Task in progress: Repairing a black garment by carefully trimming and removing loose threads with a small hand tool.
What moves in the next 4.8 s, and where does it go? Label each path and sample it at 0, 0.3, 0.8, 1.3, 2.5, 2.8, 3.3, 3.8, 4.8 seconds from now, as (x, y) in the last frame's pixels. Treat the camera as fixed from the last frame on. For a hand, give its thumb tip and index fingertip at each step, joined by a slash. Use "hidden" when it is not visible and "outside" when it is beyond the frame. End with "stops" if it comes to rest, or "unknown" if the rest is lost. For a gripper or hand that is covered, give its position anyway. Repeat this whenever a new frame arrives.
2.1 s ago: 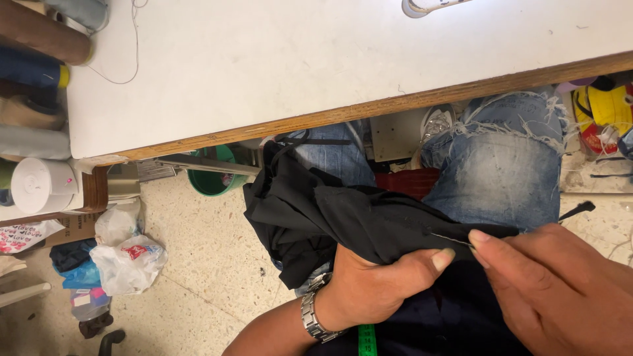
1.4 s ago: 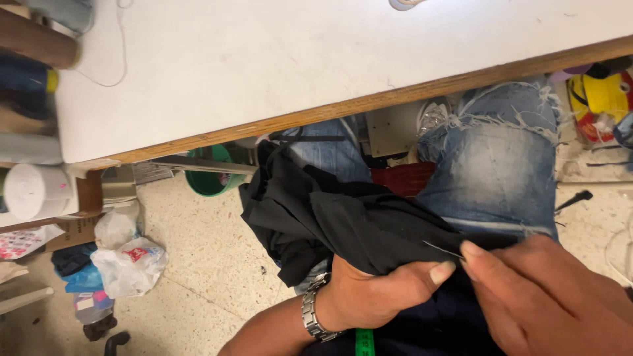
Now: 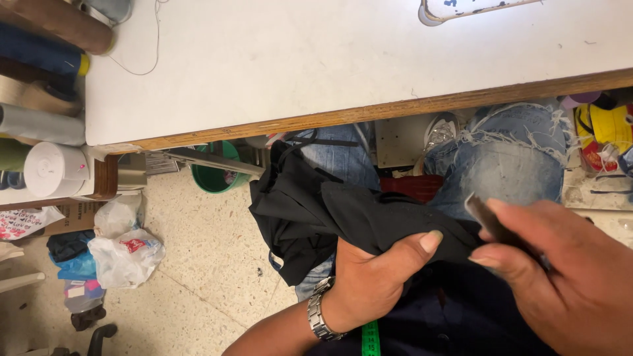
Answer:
black garment: (341, 214) (341, 214) (339, 213) (338, 212) (341, 215) (350, 210) (328, 216) (349, 206) (346, 207)
small metal thread-trimming tool: (497, 227) (468, 230) (454, 238) (454, 237) (464, 242) (458, 215) (461, 198) (499, 211) (469, 226)
left hand: (436, 234)/(437, 239) (435, 238)/(441, 243) (433, 240)/(439, 245) (433, 241)/(436, 250) (435, 249)/(435, 251) (443, 247)/(442, 244) (477, 238)/(487, 208) (453, 215)/(445, 224) (446, 231)/(452, 236)
right hand: (482, 252)/(489, 199) (484, 255)/(479, 214) (474, 265)/(464, 228) (476, 277)/(462, 228) (482, 261)/(476, 234) (469, 238)/(471, 207) (459, 223)/(465, 174) (507, 241)/(506, 191) (489, 259)/(477, 210)

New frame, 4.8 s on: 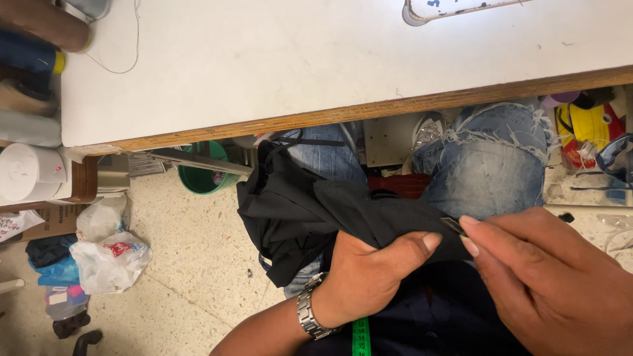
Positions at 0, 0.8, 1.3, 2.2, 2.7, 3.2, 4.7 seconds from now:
black garment: (334, 211) (332, 212) (332, 211) (326, 207) (302, 278) (366, 241) (279, 163)
small metal thread-trimming tool: (457, 228) (450, 231) (440, 230) (476, 271) (577, 273) outside (362, 150)
left hand: (434, 234)/(440, 239) (436, 242)/(439, 252) (437, 242)/(433, 257) (413, 232)/(415, 238) (465, 330)/(468, 325) (547, 258)/outside (307, 170)/(310, 157)
right hand: (477, 261)/(464, 213) (472, 257)/(456, 222) (466, 269)/(452, 226) (477, 287)/(470, 244) (560, 286)/(600, 270) outside/(588, 172) (363, 160)/(358, 137)

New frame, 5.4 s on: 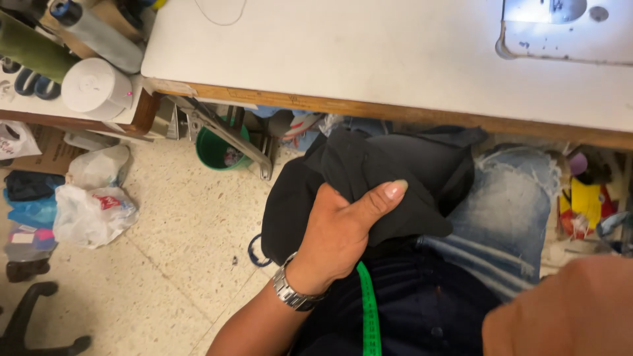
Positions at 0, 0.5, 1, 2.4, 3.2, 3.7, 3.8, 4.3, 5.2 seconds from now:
black garment: (371, 173) (381, 175) (370, 174) (361, 173) (356, 180) (359, 191) (350, 195) (322, 183) (327, 185)
small metal thread-trimming tool: hidden hidden hidden (513, 200) (462, 184) (455, 182) (454, 181) (449, 179) (392, 190)
left hand: (406, 185)/(374, 210) (421, 190)/(419, 199) (411, 190)/(393, 207) (424, 200)/(376, 219) (441, 204)/(428, 213) (438, 218)/(434, 206) (426, 213)/(422, 198) (370, 177)/(351, 203) (372, 188)/(369, 192)

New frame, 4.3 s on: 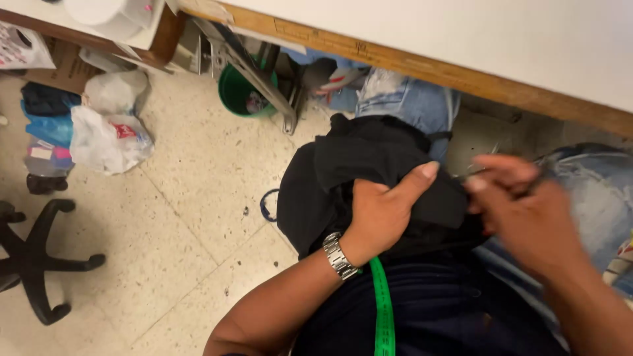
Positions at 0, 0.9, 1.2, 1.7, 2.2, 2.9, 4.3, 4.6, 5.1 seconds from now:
black garment: (371, 166) (375, 169) (375, 170) (377, 170) (376, 171) (374, 178) (379, 186) (381, 184) (387, 185)
small metal thread-trimming tool: (529, 184) (454, 187) (454, 188) (448, 186) (483, 203) (456, 199) (474, 187) (478, 179) (486, 176)
left hand: (435, 169)/(406, 198) (433, 183)/(428, 187) (434, 186)/(429, 189) (434, 188)/(427, 192) (434, 201)/(436, 194) (441, 214)/(446, 204) (442, 221)/(445, 211) (446, 211)/(453, 199) (457, 214)/(462, 204)
right hand: (476, 186)/(469, 166) (472, 200)/(468, 186) (470, 199)/(468, 187) (467, 197)/(461, 185) (498, 219)/(497, 203) (473, 211)/(470, 197) (463, 206)/(470, 182) (463, 201)/(477, 170) (470, 200)/(487, 168)

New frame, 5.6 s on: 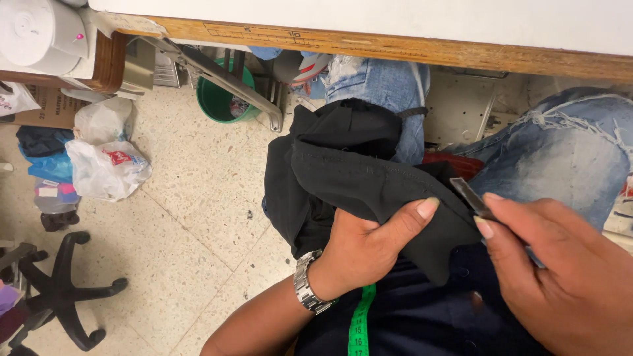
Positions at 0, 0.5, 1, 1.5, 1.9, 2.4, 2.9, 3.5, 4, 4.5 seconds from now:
black garment: (351, 180) (350, 183) (350, 186) (354, 193) (359, 195) (366, 197) (370, 196) (378, 193) stops
small metal thread-trimming tool: (476, 203) (454, 205) (456, 209) (466, 225) (464, 233) (496, 219) (494, 183) (493, 167) (529, 232) (503, 225)
left hand: (431, 204)/(437, 205) (431, 208)/(439, 204) (437, 214)/(440, 212) (443, 227)/(451, 215) (450, 243)/(456, 237) (454, 253)/(464, 235) (449, 249)/(454, 220) (484, 249)/(481, 219) (484, 225)/(475, 232) (488, 230)/(490, 224)
right hand: (490, 223)/(492, 194) (474, 221)/(469, 200) (478, 222)/(472, 204) (486, 244)/(480, 217) (484, 257)/(485, 226) (482, 240)/(494, 207) (480, 216)/(478, 186) (473, 194)/(481, 159) (533, 248)/(541, 221) (522, 238)/(523, 216)

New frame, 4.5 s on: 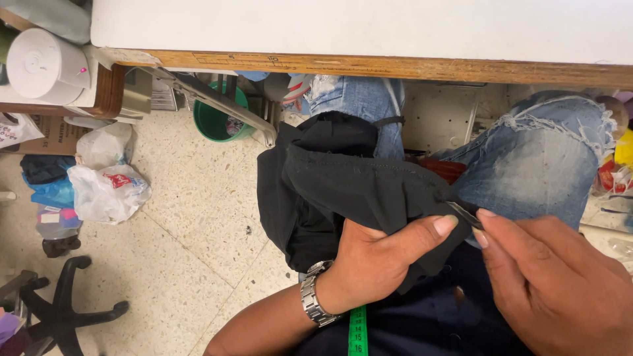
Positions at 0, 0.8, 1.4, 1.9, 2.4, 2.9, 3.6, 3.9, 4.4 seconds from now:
black garment: (351, 192) (362, 203) (359, 201) (358, 206) (358, 204) (361, 199) stops
small metal thread-trimming tool: (469, 217) (465, 233) (479, 233) (465, 235) (544, 240) (484, 188) (505, 237) (502, 224) (496, 224)
left hand: (448, 219)/(451, 214) (460, 243)/(460, 246) (444, 225)/(447, 236) (450, 237)/(449, 241) (440, 236)/(443, 245) (467, 244)/(464, 231) (480, 219)/(463, 235) (483, 222)/(471, 233) (483, 223)/(469, 237)
right hand: (487, 227)/(485, 208) (492, 244)/(485, 232) (494, 248)/(493, 218) (485, 243)/(480, 227) (530, 244)/(541, 229) (455, 203)/(471, 172) (524, 253)/(526, 233) (518, 242)/(517, 220) (512, 252)/(511, 224)

